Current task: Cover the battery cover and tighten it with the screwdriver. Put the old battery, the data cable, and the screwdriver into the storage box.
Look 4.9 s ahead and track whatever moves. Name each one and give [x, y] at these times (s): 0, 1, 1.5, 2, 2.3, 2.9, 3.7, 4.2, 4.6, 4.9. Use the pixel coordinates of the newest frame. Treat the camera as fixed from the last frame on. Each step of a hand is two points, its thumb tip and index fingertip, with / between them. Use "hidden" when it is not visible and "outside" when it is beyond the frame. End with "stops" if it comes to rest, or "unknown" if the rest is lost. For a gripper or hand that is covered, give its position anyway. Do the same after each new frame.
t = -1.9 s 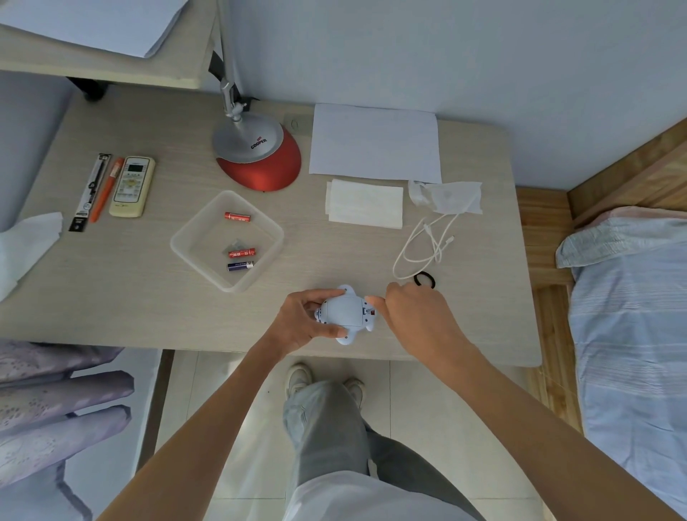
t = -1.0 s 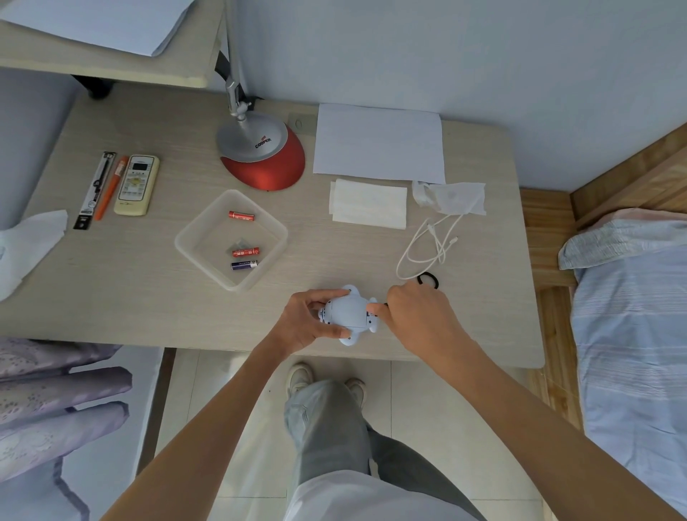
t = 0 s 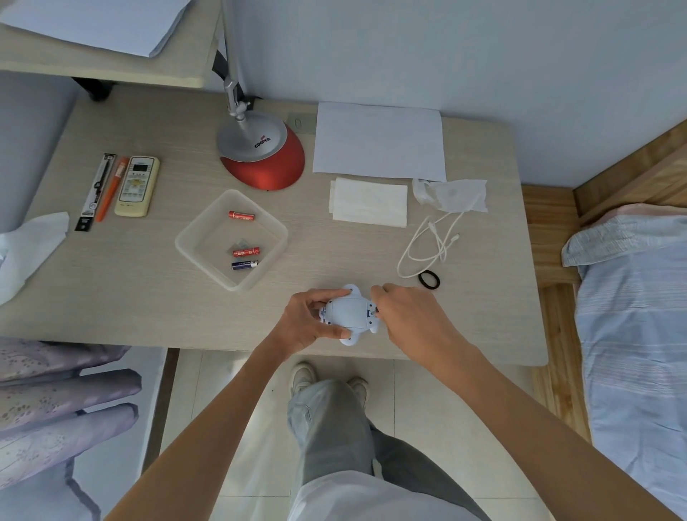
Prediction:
small black screwdriver: hidden hidden [467, 289] [485, 301] [484, 304] [484, 308] [486, 313] stops
white data cable: [428, 244] [428, 244] [428, 244] [428, 244] [428, 244] [428, 244] [424, 250] [414, 246] [407, 231] [355, 211]
black hair tie: [429, 279] [429, 279] [429, 279] [429, 279] [429, 279] [429, 279] [424, 279] [432, 285] [468, 276] [446, 238]
left hand: [349, 336]/[347, 294] [350, 336]/[347, 294] [346, 336]/[343, 296] [345, 339]/[343, 297] [348, 338]/[343, 295] [382, 267]/[386, 237] [409, 267]/[421, 242] [407, 250]/[412, 234] [405, 234]/[404, 217] [354, 216]/[348, 190]
right hand: [399, 325]/[389, 316] [395, 324]/[379, 305] [456, 287]/[456, 279] [478, 302]/[479, 295] [476, 304]/[478, 306] [477, 291]/[487, 273] [422, 295]/[430, 290] [430, 301]/[435, 300] [468, 288]/[474, 293] [451, 251]/[458, 254]

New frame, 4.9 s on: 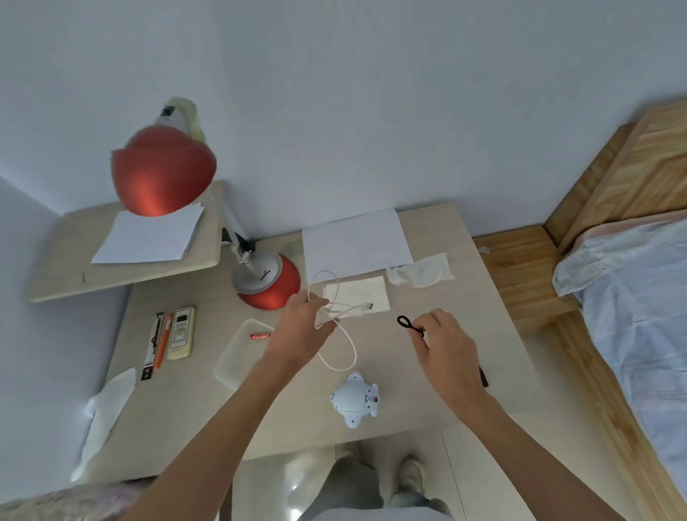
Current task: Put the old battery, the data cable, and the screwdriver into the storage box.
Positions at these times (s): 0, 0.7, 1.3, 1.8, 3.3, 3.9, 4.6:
small black screwdriver: [482, 376] [482, 376] [482, 376] [482, 376] hidden [475, 361] [459, 371]
white data cable: [336, 317] [229, 349] [246, 348] [255, 356] [246, 354] [246, 354] [262, 358]
black hair tie: [406, 322] [279, 339] [280, 348] [283, 356] [290, 351] [290, 351] [310, 351]
clear plastic storage box with batteries: [243, 353] [243, 353] [243, 353] [243, 353] [243, 353] [254, 359] [274, 366]
left hand: [336, 321]/[328, 302] [229, 352]/[226, 336] [248, 353]/[254, 331] [260, 366]/[257, 348] [235, 374]/[214, 352] [240, 387]/[223, 362] [266, 396]/[249, 365]
right hand: [414, 330]/[420, 332] [287, 344]/[290, 346] [283, 352]/[288, 353] [284, 362]/[288, 365] [436, 379]/[442, 350] [478, 369]/[475, 345] [457, 370]/[451, 355]

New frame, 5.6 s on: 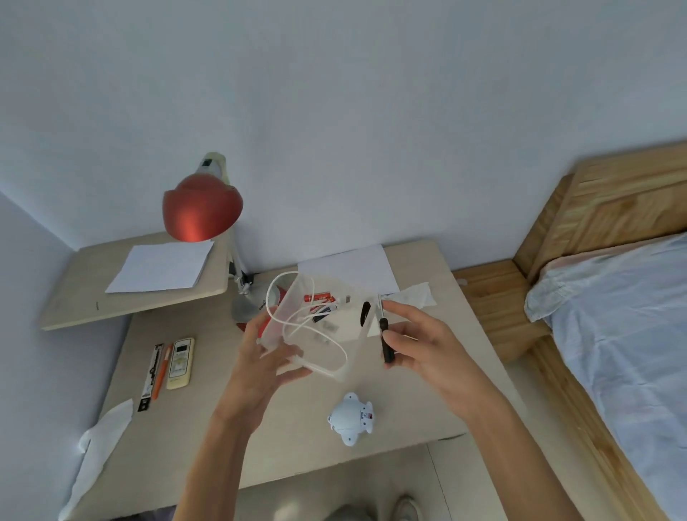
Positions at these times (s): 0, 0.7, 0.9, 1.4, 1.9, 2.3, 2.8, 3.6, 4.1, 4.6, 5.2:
small black screwdriver: [385, 334] [549, 449] outside hidden hidden hidden hidden hidden hidden hidden hidden
white data cable: [304, 317] [461, 354] [590, 463] hidden hidden hidden hidden hidden hidden hidden hidden
black hair tie: [365, 314] outside outside hidden hidden hidden hidden hidden hidden hidden hidden
clear plastic storage box with batteries: [319, 325] [467, 378] [589, 494] hidden hidden hidden hidden hidden hidden hidden hidden
left hand: [299, 351]/[286, 312] [430, 388]/[445, 332] [548, 497]/[576, 432] unknown
right hand: [386, 335]/[378, 305] [543, 446]/[567, 399] outside unknown

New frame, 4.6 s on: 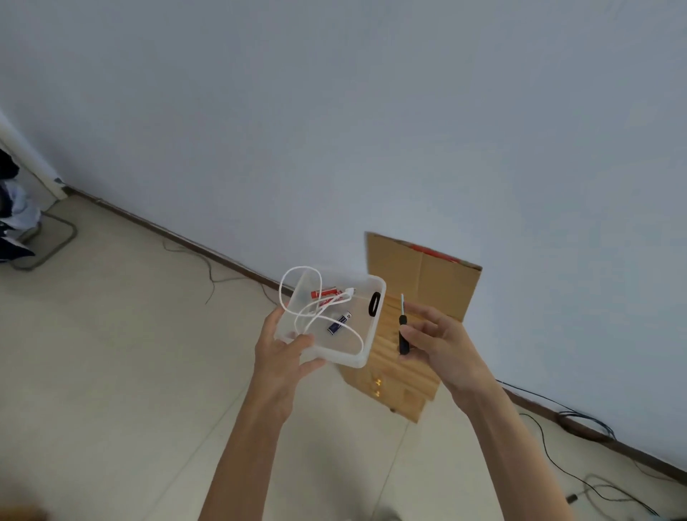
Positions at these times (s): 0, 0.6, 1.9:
small black screwdriver: [404, 329] [417, 284] [415, 349]
white data cable: [317, 306] [361, 244] [375, 317]
black hair tie: [375, 304] [398, 250] [400, 318]
clear plastic storage box with batteries: [332, 316] [370, 249] [382, 319]
left hand: [315, 336]/[292, 302] [356, 262]/[351, 238] [375, 325]/[369, 314]
right hand: [404, 330]/[402, 305] [417, 282]/[426, 273] [416, 353]/[416, 345]

